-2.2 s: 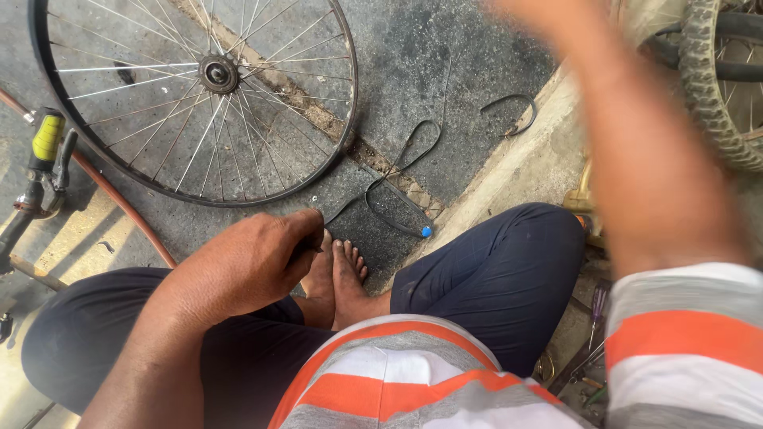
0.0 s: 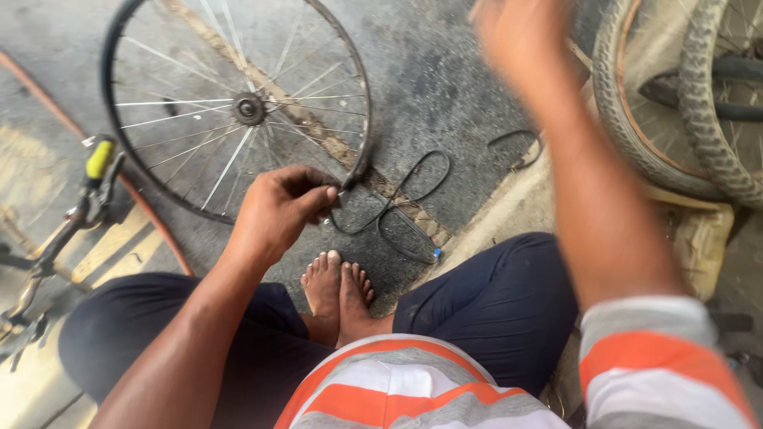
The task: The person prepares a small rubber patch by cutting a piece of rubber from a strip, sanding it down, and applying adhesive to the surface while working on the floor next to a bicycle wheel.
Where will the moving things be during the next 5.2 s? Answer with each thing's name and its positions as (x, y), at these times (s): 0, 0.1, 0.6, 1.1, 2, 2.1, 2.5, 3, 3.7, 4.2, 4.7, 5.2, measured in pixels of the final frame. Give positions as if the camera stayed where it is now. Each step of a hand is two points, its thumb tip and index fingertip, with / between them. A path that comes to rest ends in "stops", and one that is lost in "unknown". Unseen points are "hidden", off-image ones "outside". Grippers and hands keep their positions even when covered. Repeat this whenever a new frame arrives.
long black rubber strip: (389, 209) (389, 209) (363, 219) (373, 226) (369, 255) (371, 247) (367, 237) (424, 266) (401, 247) (394, 240) (415, 251) (421, 229)
left hand: (330, 193)/(332, 192) (329, 184)/(333, 185) (335, 188)/(342, 187) (339, 201)/(355, 187) (366, 236)/(374, 232) (352, 243)/(353, 238) (143, 224)/(145, 231) (407, 289)/(415, 287) (369, 267)/(378, 258) (269, 219)/(270, 218) (331, 263)/(324, 267) (320, 257)/(311, 261)
right hand: (465, 28)/(474, 16) (400, 104)/(403, 93) (349, 208)/(354, 187) (383, 191)/(374, 196) (379, 232)/(366, 234) (382, 237)/(374, 241) (530, 225)/(527, 224) (433, 271)/(435, 258) (410, 272)/(415, 260) (495, 260)/(493, 252) (493, 256)/(493, 251) (556, 202)/(556, 198)

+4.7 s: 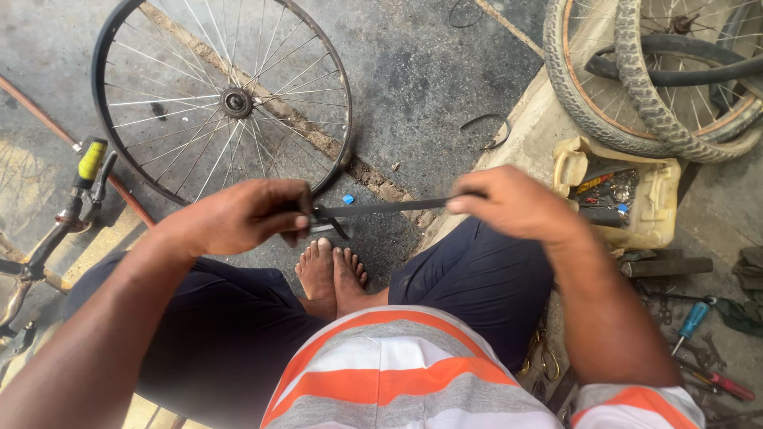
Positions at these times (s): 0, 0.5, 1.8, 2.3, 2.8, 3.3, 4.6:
long black rubber strip: (381, 207) (384, 187) (392, 185) (422, 195) (354, 245) (449, 221) (438, 193)
grey sandpaper-wrapped wooden block: (600, 216) (600, 216) (600, 216) (600, 216) (600, 216) (568, 235) (477, 207)
left hand: (308, 221)/(302, 227) (299, 222)/(291, 227) (393, 181)/(386, 184) (413, 189)/(431, 213) (458, 239)/(451, 246) (442, 228)/(440, 241) (437, 198)/(440, 197)
right hand: (450, 206)/(452, 205) (493, 151)/(494, 148) (403, 184)/(395, 175) (440, 196)/(436, 190) (464, 233)/(465, 228) (582, 247)/(571, 221) (474, 203)/(485, 174)

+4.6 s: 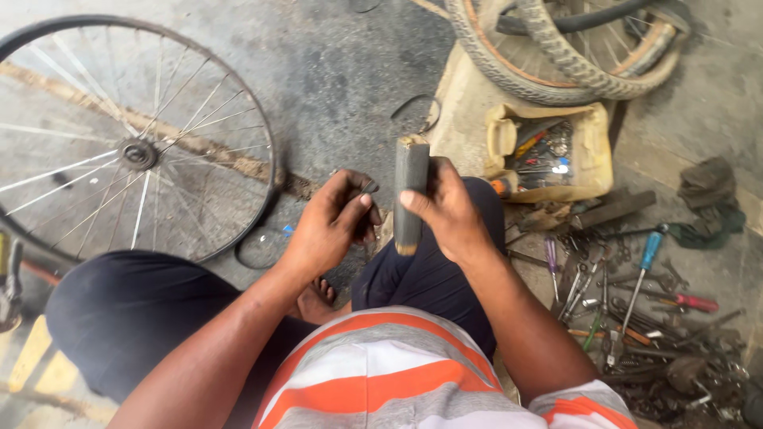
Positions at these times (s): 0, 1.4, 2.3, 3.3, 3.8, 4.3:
long black rubber strip: (368, 191) (250, 261) (250, 259) (373, 192) (257, 254) (256, 258)
grey sandpaper-wrapped wooden block: (410, 194) (396, 212) (412, 172) (407, 219) (393, 246) (403, 204)
left hand: (368, 196)/(372, 193) (372, 217)/(378, 205) (379, 228)/(390, 214) (367, 208)/(373, 194) (375, 215)/(380, 203) (377, 224)/(386, 210)
right hand: (405, 191)/(413, 157) (386, 190)/(412, 144) (407, 144)/(433, 110) (402, 195)/(422, 149) (387, 221)/(413, 173) (396, 182)/(420, 137)

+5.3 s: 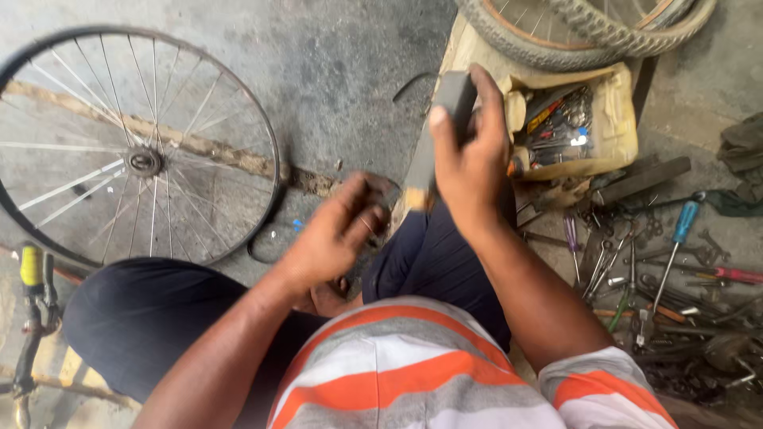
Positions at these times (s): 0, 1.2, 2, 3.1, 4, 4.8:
long black rubber strip: (256, 257) (374, 182) (366, 181) (377, 189) (374, 193) (379, 189)
grey sandpaper-wrapped wooden block: (436, 139) (410, 185) (408, 185) (421, 145) (412, 196) (420, 178)
left hand: (376, 212)/(388, 193) (363, 194)/(362, 192) (360, 189)/(364, 191) (369, 203)/(377, 192) (365, 210)/(378, 195) (373, 207)/(382, 193)
right hand: (432, 120)/(465, 80) (386, 174)/(399, 137) (399, 183)/(422, 120) (422, 125)/(461, 77) (409, 166)/(423, 129) (418, 158)/(453, 110)

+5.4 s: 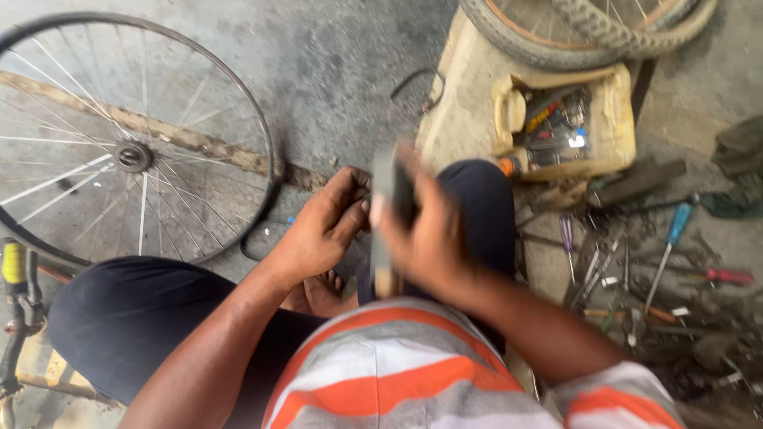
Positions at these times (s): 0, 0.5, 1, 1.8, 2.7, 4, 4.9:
long black rubber strip: (248, 253) (251, 252) (387, 206) (256, 254) (386, 211) (391, 184) (388, 194)
grey sandpaper-wrapped wooden block: (390, 220) (411, 160) (439, 135) (425, 150) (443, 146) (538, 242) (538, 242)
left hand: (368, 203)/(376, 191) (380, 211)/(391, 198) (379, 212)/(392, 194) (383, 213)/(392, 196) (381, 219)/(396, 201) (386, 200)/(394, 185) (384, 201)/(387, 198)
right hand: (382, 209)/(409, 151) (407, 136)/(438, 90) (432, 110)/(471, 66) (422, 128)/(460, 79) (438, 125)/(482, 75) (456, 302)/(435, 267) (399, 190)/(395, 187)

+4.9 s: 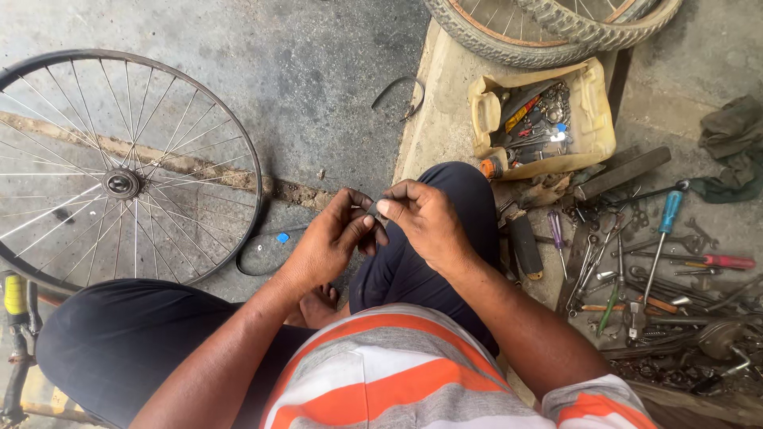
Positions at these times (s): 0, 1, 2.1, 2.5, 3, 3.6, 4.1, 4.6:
long black rubber strip: (373, 210) (366, 213) (364, 188) (372, 196) (375, 207) (369, 212) (355, 193) (366, 213)
yellow and red adhesive tube: (521, 113) (521, 113) (383, 204) (371, 222) (366, 235) (369, 238) (362, 218) (367, 234)
left hand: (368, 217)/(372, 214) (371, 224)/(374, 229) (367, 193)/(373, 196) (365, 211)/(369, 216) (367, 220)/(370, 223) (365, 223)/(371, 228) (352, 208)/(360, 211) (360, 219)/(365, 219)
right hand: (383, 205)/(380, 202) (542, 116)/(556, 102) (376, 213)/(391, 187) (380, 222)/(396, 217) (377, 234)/(403, 226) (385, 240)/(381, 234) (476, 170)/(483, 163) (472, 161)/(477, 153)

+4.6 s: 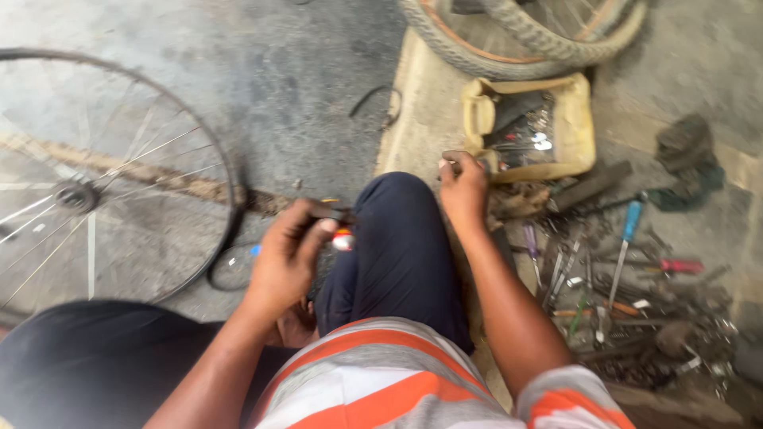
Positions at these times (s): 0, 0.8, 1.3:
long black rubber strip: (340, 214) (325, 205) (320, 215)
yellow and red adhesive tube: (341, 236) (365, 159) (339, 166)
left hand: (334, 221)/(339, 221) (320, 218)/(333, 214) (317, 220)/(333, 214)
right hand: (442, 163)/(447, 155) (388, 138)/(381, 134) (348, 151)/(350, 136)

